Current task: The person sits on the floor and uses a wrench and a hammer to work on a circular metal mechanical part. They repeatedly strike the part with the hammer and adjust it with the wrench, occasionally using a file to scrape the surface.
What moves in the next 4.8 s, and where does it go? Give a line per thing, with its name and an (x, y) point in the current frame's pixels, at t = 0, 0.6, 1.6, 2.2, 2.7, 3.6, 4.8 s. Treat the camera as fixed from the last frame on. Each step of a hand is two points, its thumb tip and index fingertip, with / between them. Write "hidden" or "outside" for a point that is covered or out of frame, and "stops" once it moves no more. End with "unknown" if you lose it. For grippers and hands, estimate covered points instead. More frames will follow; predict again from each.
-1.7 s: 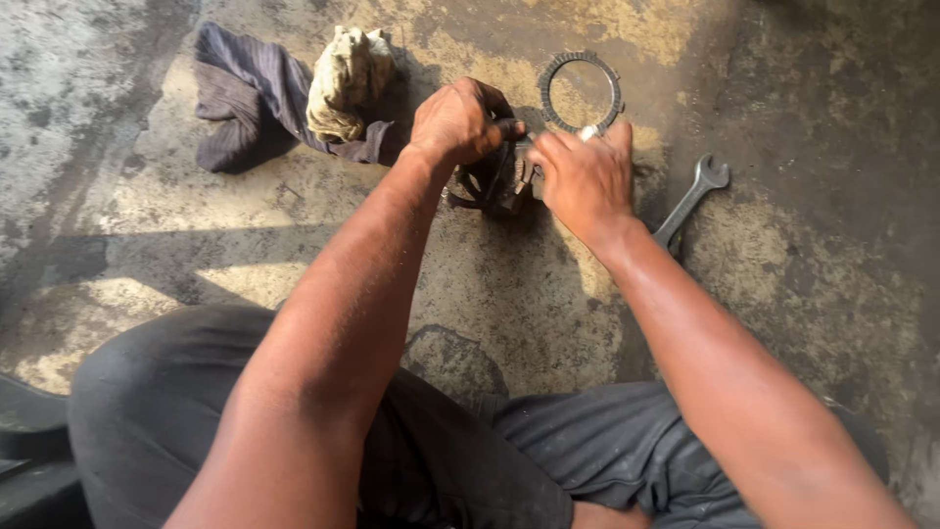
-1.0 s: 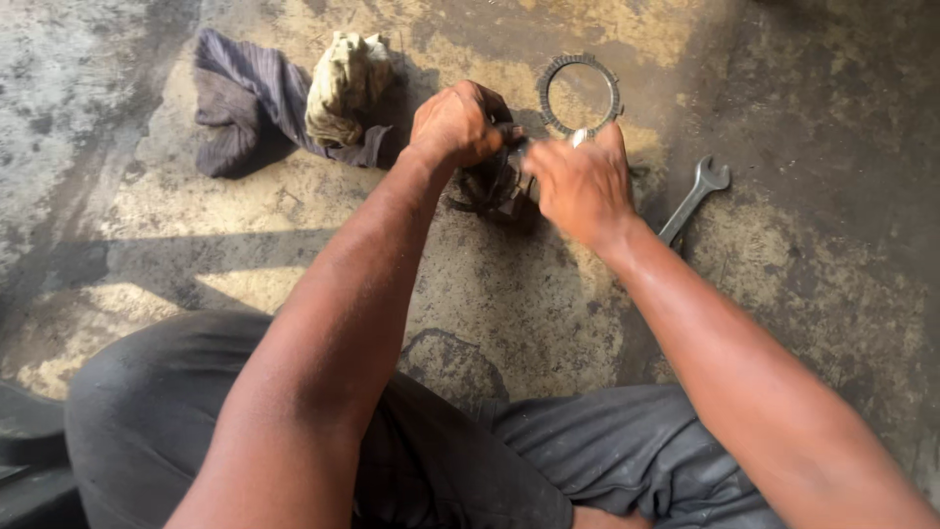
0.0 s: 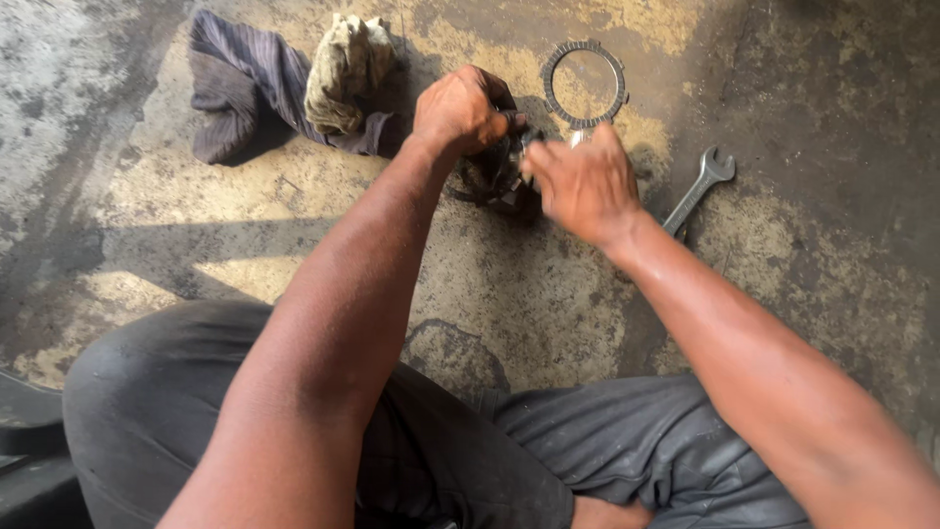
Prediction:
right hand: (524, 155)/(542, 168) (533, 151)/(542, 172) (532, 152)/(547, 170) (561, 170)/(568, 181) (534, 164)/(533, 169) (548, 158)/(546, 165) (531, 151)/(535, 156)

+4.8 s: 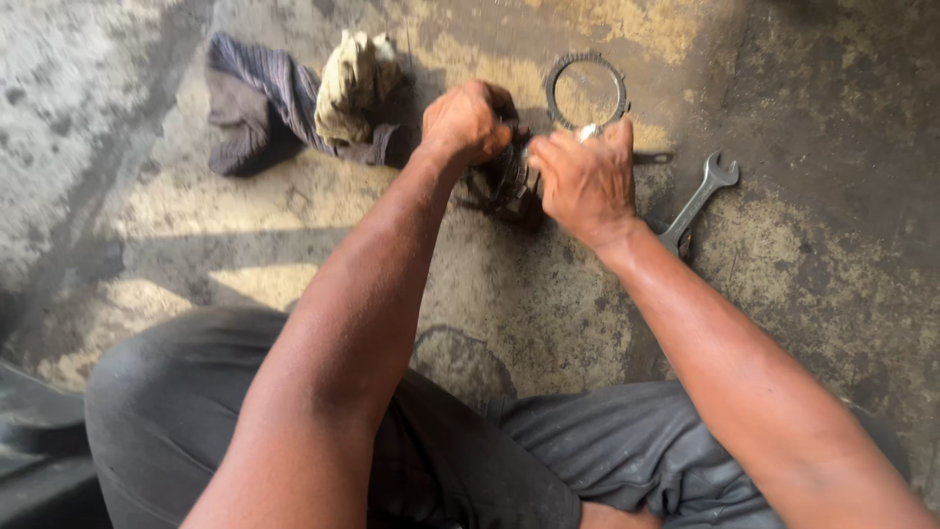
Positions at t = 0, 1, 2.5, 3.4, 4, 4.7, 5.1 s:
flat thin metal file blade: (599, 154) (597, 154) (600, 147) (595, 159) (601, 163) (594, 183) (586, 180)
right hand: (533, 156)/(537, 161) (537, 160)/(534, 166) (535, 151)/(532, 149) (531, 167)/(530, 168) (535, 164)/(534, 165) (540, 179)/(533, 180) (549, 172)/(533, 157)

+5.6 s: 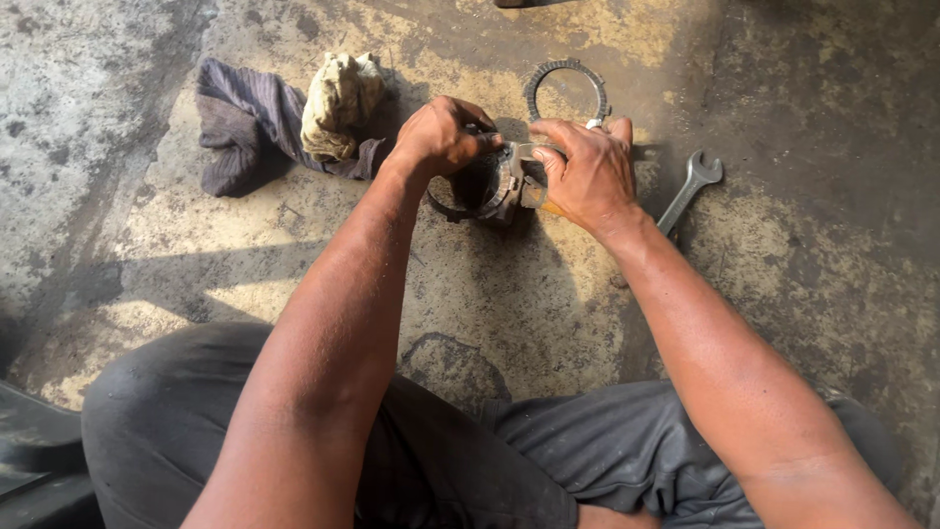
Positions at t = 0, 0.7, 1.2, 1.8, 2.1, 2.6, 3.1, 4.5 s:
toothed metal clutch plate ring: (470, 173) (472, 175) (474, 173) (477, 166) (472, 170) (468, 173) (485, 140) (477, 191)
flat thin metal file blade: (585, 148) (574, 161) (578, 149) (577, 160) (577, 164) (573, 161) (586, 151) (560, 241)
left hand: (495, 142)/(490, 134) (507, 140)/(492, 128) (495, 149)/(485, 126) (506, 142)/(491, 124) (499, 142)/(479, 116) (499, 144)/(480, 119) (494, 84)/(484, 95) (491, 259)/(460, 139)
right hand: (539, 152)/(530, 138) (525, 162)/(517, 169) (530, 160)/(521, 167) (524, 179)/(512, 178) (524, 166)/(522, 169) (515, 161)/(511, 161) (555, 154)/(574, 138) (525, 204)/(527, 185)

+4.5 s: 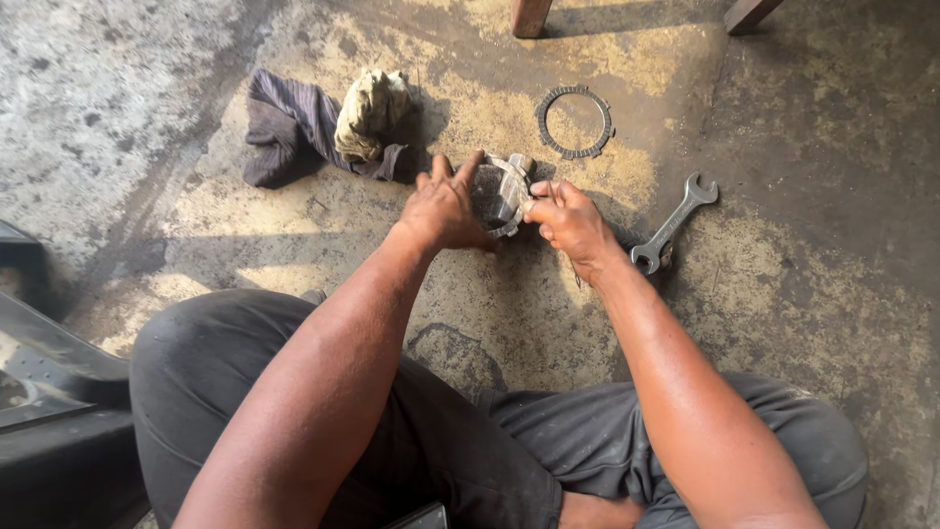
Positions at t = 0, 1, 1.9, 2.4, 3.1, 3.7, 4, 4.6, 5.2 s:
flat thin metal file blade: (560, 242) (538, 294) stops
steel open-ended wrench: (674, 223) (675, 224) (576, 204) (568, 204) (556, 207) (567, 191) (573, 180) (561, 203) (558, 193)
left hand: (495, 258)/(473, 148) (490, 242)/(472, 135) (471, 221)/(482, 134) (483, 232)/(480, 132) (481, 228)/(477, 131) (476, 225)/(480, 132) (479, 232)/(481, 136) (483, 229)/(488, 131) (470, 219)/(490, 129)
right hand: (530, 210)/(533, 194) (671, 229)/(685, 238) (580, 216)/(582, 204) (580, 218)/(577, 178) (572, 208)/(570, 179) (574, 205)/(570, 176) (575, 201)/(571, 174) (580, 208)/(577, 195) (574, 196)/(572, 166)

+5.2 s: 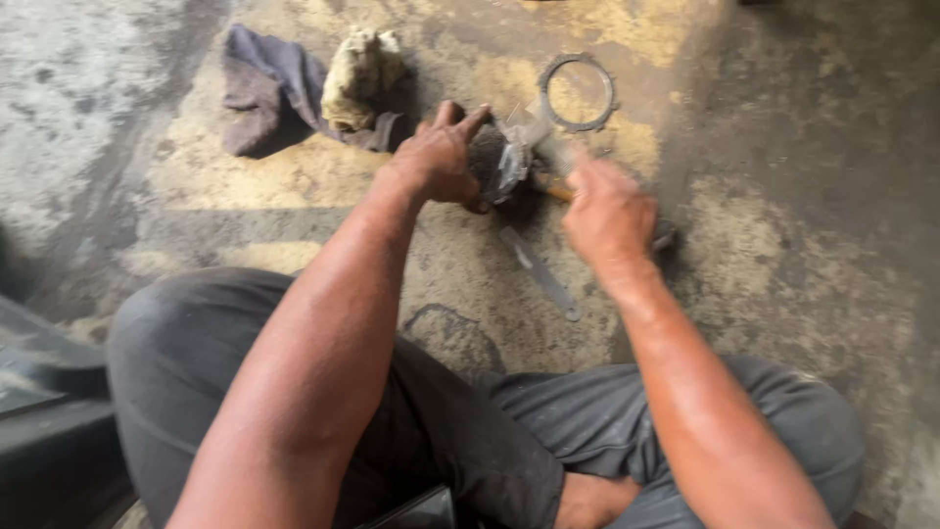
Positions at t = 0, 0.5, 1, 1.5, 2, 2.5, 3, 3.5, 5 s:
steel open-ended wrench: (566, 166) (574, 183) (573, 180) (570, 188) (565, 190) (579, 176) (582, 176) (593, 171) (569, 196)
left hand: (468, 193)/(490, 96) (462, 190)/(486, 97) (489, 205)/(483, 106) (501, 211)/(453, 106) (505, 208)/(452, 96) (507, 207)/(453, 105) (497, 196)/(449, 99) (496, 202)/(461, 103) (495, 199)/(455, 111)
right hand: (579, 170)/(578, 137) (582, 182)/(579, 152) (587, 178)/(586, 149) (581, 197)/(580, 172) (578, 189)/(576, 157) (576, 194)/(577, 163) (571, 187)/(574, 156) (582, 184)/(583, 152) (575, 197)/(568, 186)

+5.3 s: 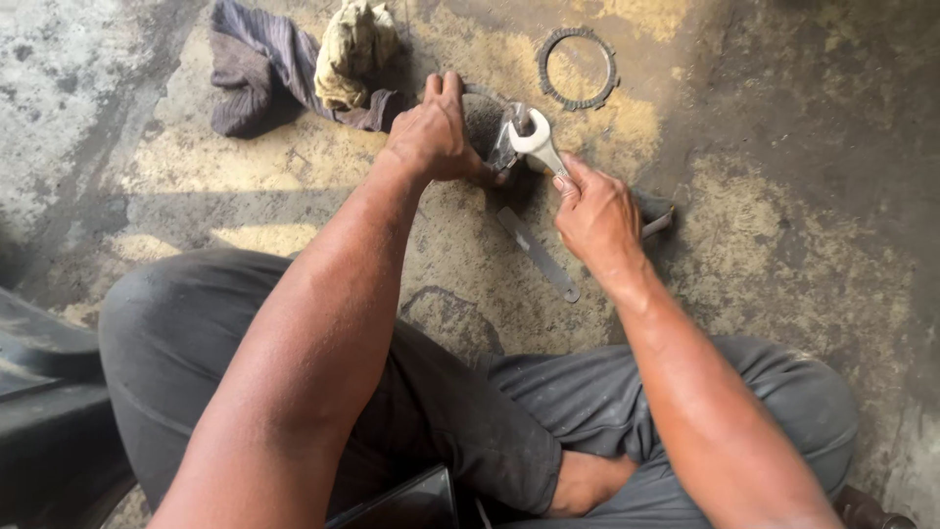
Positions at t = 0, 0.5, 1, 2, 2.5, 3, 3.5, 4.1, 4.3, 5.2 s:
toothed metal clutch plate ring: (476, 129) (479, 131) (475, 134) (492, 158) (491, 159) (487, 161) (485, 159) (483, 157) (486, 160) (490, 153)
steel open-ended wrench: (564, 176) (566, 175) (594, 162) (562, 180) (573, 164) (590, 144) (568, 165) (584, 141) (583, 145) (594, 127)
left hand: (505, 185)/(452, 82) (508, 187)/(454, 83) (512, 179)/(438, 65) (485, 113)/(467, 112) (479, 111)/(477, 123) (475, 114)/(465, 121) (473, 105)/(464, 112) (470, 116)/(460, 120) (474, 104)/(464, 112) (473, 110)/(462, 121)
right hand: (574, 176)/(571, 153) (579, 184)/(578, 162) (590, 179)/(597, 143) (560, 201)/(566, 157) (585, 176)/(586, 146) (587, 166)/(587, 130) (578, 178)/(571, 130) (574, 171)/(575, 128) (578, 161)/(575, 119) (576, 158)/(582, 117)

